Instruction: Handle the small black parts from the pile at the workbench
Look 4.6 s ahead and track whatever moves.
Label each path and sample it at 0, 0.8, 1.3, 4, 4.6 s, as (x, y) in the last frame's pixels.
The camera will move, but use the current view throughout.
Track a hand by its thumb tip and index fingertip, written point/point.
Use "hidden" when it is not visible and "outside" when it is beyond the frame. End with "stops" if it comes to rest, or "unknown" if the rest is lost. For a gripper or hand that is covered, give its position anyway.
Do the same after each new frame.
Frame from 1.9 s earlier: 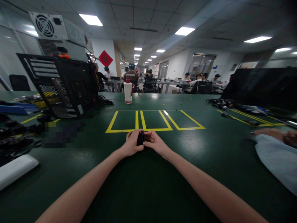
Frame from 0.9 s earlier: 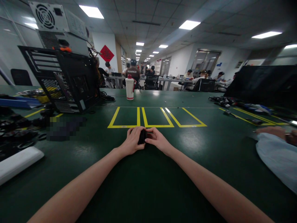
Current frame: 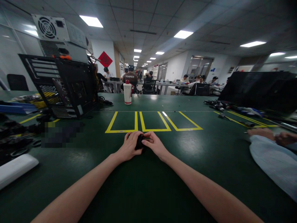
black computer mouse housing: hidden hidden hidden (76, 189) (143, 132)
left hand: (141, 148)/(144, 135) (141, 148)/(144, 135) (141, 140)/(139, 132) (78, 193)/(89, 171) (146, 137)/(144, 127)
right hand: (144, 142)/(144, 136) (144, 146)/(143, 138) (145, 145)/(147, 132) (164, 168)/(158, 161) (146, 130)/(145, 130)

